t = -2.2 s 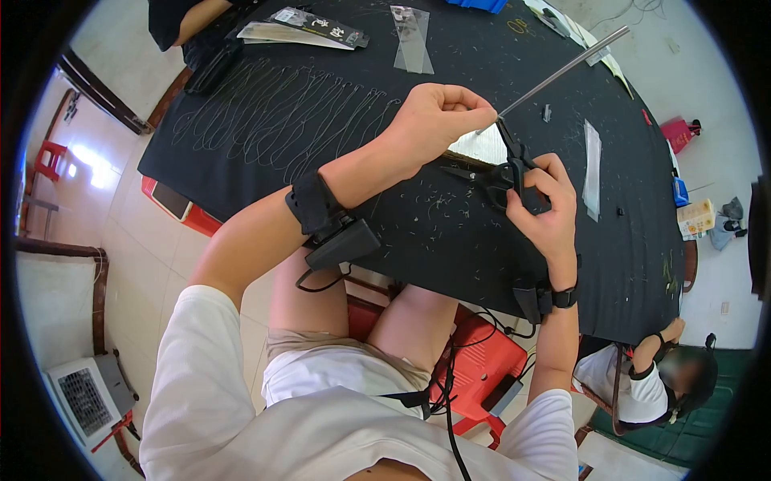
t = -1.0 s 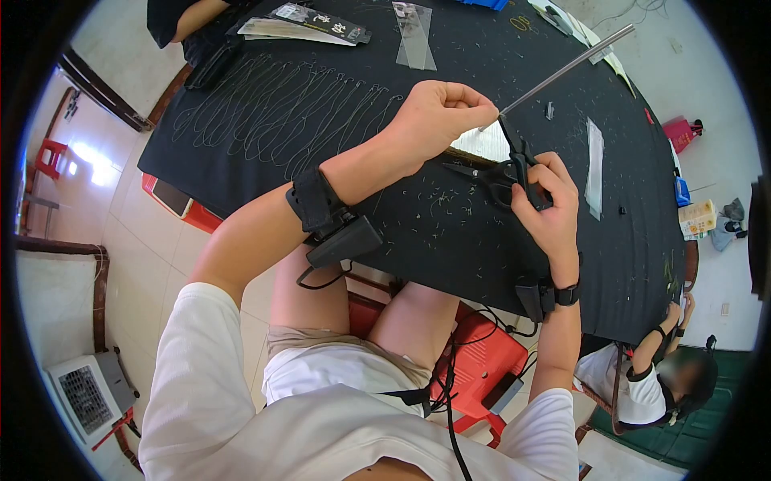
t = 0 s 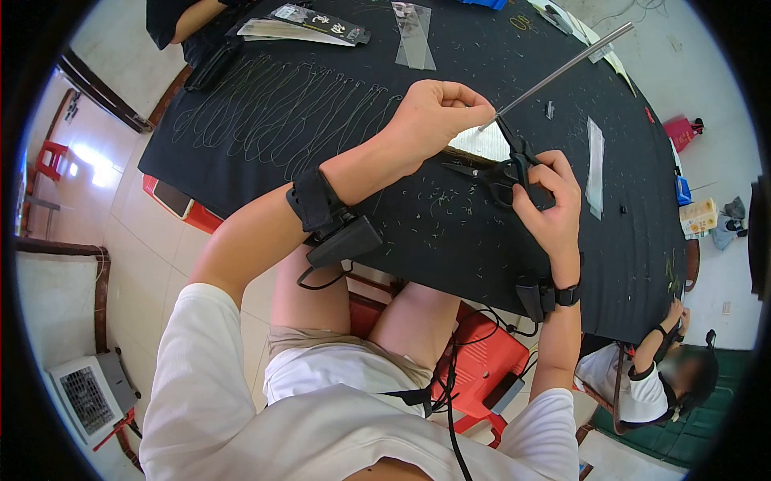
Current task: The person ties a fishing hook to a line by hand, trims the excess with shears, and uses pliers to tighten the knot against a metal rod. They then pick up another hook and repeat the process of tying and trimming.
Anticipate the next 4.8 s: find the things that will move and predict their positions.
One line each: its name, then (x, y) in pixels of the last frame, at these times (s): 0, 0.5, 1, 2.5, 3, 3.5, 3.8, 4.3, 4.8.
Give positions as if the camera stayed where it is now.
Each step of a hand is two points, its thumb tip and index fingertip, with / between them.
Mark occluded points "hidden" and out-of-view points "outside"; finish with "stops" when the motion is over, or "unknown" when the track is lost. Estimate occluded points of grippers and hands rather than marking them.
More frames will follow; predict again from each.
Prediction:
thin fishing line with hook: (496, 115) (497, 116) (496, 119) (498, 130) stops
left hand: (494, 114)/(490, 113) (495, 116)/(491, 114) (494, 118)/(489, 114) (499, 126)/(493, 125) stops

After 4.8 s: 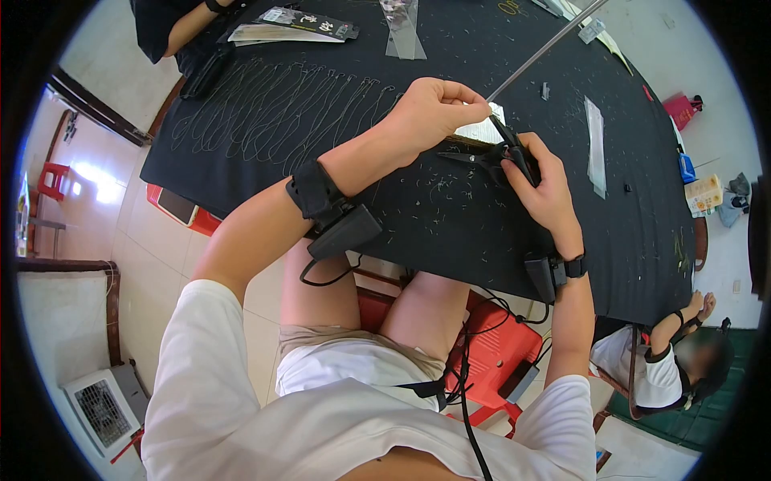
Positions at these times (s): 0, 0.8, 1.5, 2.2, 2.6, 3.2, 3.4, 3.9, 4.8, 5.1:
black pliers: (516, 149) (515, 148) (516, 147) (520, 149) (519, 146) (521, 150) (532, 143) (529, 155) (515, 158) (515, 159)
thin fishing line with hook: (490, 114) (490, 114) (489, 113) (495, 113) (491, 112) (482, 99) (487, 116) (473, 144) stops
left hand: (492, 108)/(488, 110) (491, 109)/(486, 110) (490, 108)/(486, 111) (491, 110)/(486, 107) (489, 109)/(485, 106) (481, 97)/(477, 96) (484, 110)/(484, 114) (468, 141)/(467, 143) (466, 147)/(465, 149) (467, 148)/(465, 148)
right hand: (506, 162)/(510, 150) (506, 163)/(511, 151) (506, 164)/(512, 151) (510, 163)/(515, 151) (510, 162)/(516, 149) (524, 168)/(538, 166) (537, 168)/(548, 167) (534, 177)/(549, 171) (523, 186)/(537, 175) (521, 185)/(536, 174)

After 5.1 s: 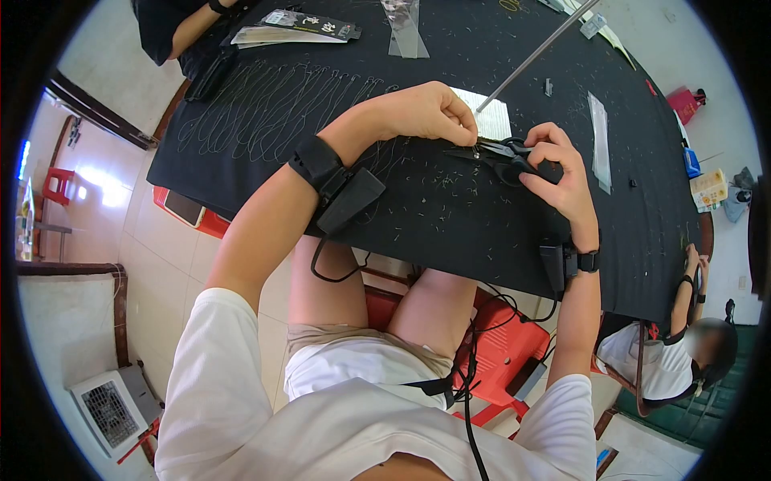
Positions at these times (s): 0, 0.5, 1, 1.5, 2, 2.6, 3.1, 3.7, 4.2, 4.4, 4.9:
thin fishing line with hook: (476, 143) (476, 142) (474, 120) (478, 130) (478, 133) (481, 129) stops
left hand: (471, 144)/(469, 144) (470, 144)/(469, 144) (471, 117)/(469, 119) (474, 133)/(472, 132) (476, 134)/(474, 134) (476, 127)/(475, 129) (479, 124)/(479, 125) (483, 122)/(482, 123) (482, 125)/(481, 125) stops
right hand: (526, 180)/(540, 169) (524, 178)/(539, 166) (519, 164)/(523, 143) (520, 168)/(526, 150) stops

